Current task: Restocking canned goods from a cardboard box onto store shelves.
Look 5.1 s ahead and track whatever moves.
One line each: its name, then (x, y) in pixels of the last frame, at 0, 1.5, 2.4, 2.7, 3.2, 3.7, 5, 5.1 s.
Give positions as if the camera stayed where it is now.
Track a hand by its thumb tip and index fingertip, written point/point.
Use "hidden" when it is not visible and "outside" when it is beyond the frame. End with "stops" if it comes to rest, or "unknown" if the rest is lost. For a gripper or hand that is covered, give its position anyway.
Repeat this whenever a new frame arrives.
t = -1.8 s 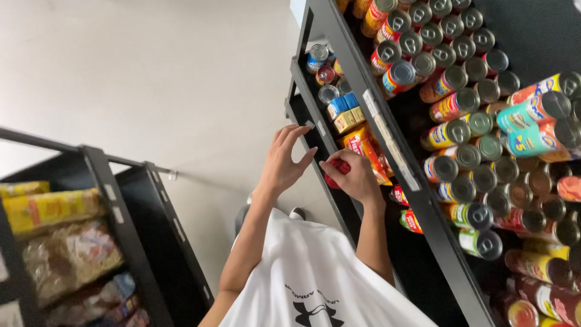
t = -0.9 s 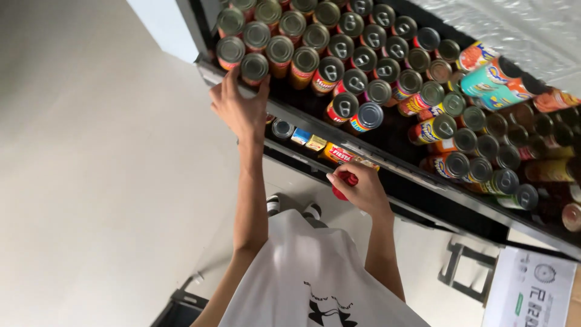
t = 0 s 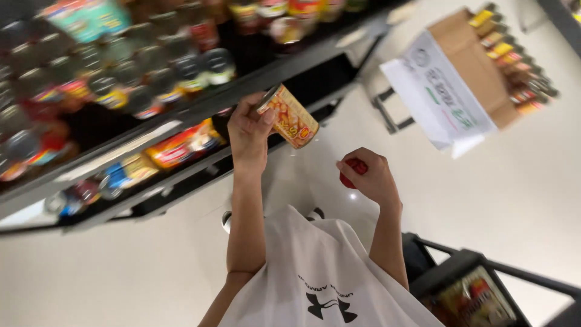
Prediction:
small red object: (353, 172) outside outside outside (481, 61) (360, 144) (82, 211) (69, 226)
orange-labeled can: (290, 116) (532, 68) (512, 76) stops
left hand: (270, 112)/(267, 97) (540, 73)/(545, 56) (519, 78)/(527, 57) (522, 62)/(525, 40) (432, 72)/(417, 54) (322, 183)/(300, 182) outside outside
right hand: (339, 164)/(346, 162) outside outside (580, 58)/(578, 63) (468, 61)/(469, 59) (349, 156)/(347, 149) (62, 221)/(75, 209) (49, 235)/(64, 224)

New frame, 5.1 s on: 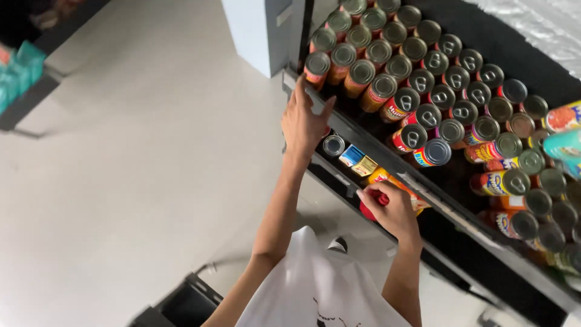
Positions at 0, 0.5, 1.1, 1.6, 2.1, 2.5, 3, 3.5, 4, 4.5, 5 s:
small red object: (373, 204) (372, 213) outside outside outside outside outside outside outside outside outside
orange-labeled can: (316, 70) (327, 74) (525, 321) outside outside outside outside outside stops
left hand: (334, 100)/(302, 73) (336, 83)/(319, 48) outside/(537, 298) outside outside outside outside outside outside outside outside
right hand: (360, 193)/(367, 193) (360, 200)/(368, 202) outside outside outside outside outside outside outside outside outside

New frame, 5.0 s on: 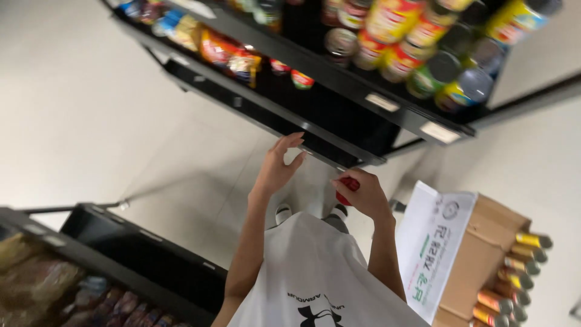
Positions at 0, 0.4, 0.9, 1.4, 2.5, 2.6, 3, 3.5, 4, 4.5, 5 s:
small red object: (347, 190) (222, 147) (70, 58) outside (73, 12) (85, 22) (180, 115) (282, 276) outside outside outside
orange-labeled can: hidden hidden hidden outside outside outside (185, 36) (337, 223) (475, 290) (516, 287) (494, 276)
left hand: (306, 153)/(302, 131) (154, 144)/(138, 130) outside outside outside outside (183, 47)/(197, 3) (324, 232)/(361, 209) (468, 297)/(499, 289) (517, 296)/(538, 292) (496, 282)/(516, 280)
right hand: (334, 184)/(337, 181) (204, 148)/(215, 143) (52, 61)/(65, 59) outside outside/(81, 6) (78, 7)/(93, 17) (178, 98)/(190, 109) (290, 261)/(292, 267) outside outside outside

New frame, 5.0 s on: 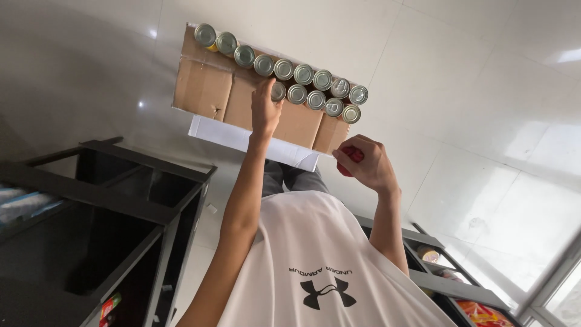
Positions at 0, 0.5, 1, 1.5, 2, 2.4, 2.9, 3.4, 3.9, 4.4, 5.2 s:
small red object: (350, 160) (281, 173) outside outside outside outside outside outside outside outside (315, 195)
pull-tab can with red and orange label: outside outside outside outside outside outside outside outside outside (217, 308) (245, 109)
left hand: (282, 99)/(273, 78) (237, 151)/(212, 136) outside outside outside outside outside outside outside (225, 325)/(203, 318) (249, 117)/(234, 98)
right hand: (335, 153)/(341, 150) (264, 177)/(272, 168) outside outside outside outside outside outside outside outside (300, 187)/(308, 182)

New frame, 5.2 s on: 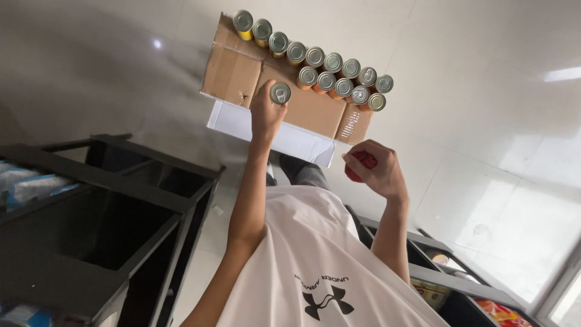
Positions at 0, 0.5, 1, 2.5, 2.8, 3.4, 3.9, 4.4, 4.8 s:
small red object: (360, 166) (362, 132) (262, 181) outside outside outside outside outside (345, 227)
pull-tab can with red and orange label: (280, 94) (285, 77) (290, 83) stops
red and blue can: outside outside outside outside outside outside outside (243, 318) (252, 145)
left hand: (284, 100)/(273, 80) (288, 86)/(279, 64) (228, 179)/(202, 166) outside outside outside outside outside/(214, 308) (267, 152)/(240, 135)
right hand: (346, 158)/(351, 154) (348, 125)/(353, 124) (246, 190)/(252, 178) outside outside outside outside outside (329, 222)/(337, 216)

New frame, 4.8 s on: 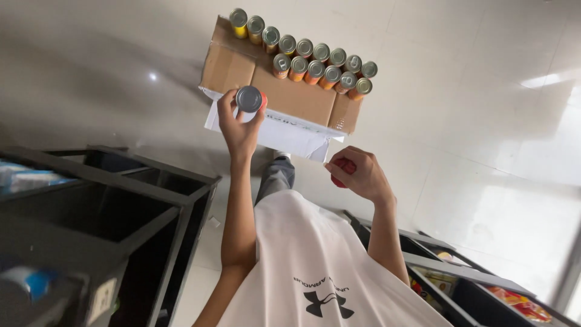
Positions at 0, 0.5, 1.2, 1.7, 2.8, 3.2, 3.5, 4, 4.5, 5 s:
small red object: (343, 172) (342, 101) (346, 78) (247, 191) outside outside outside outside outside outside
red and blue can: (251, 100) (261, 56) (266, 61) stops
left hand: (264, 106)/(239, 90) (270, 59)/(255, 43) (257, 89)/(241, 70) (182, 251)/(164, 246) outside outside outside outside outside outside
right hand: (327, 167)/(335, 163) (327, 96)/(335, 96) (330, 78)/(334, 77) (236, 205)/(238, 193) outside outside outside outside outside outside

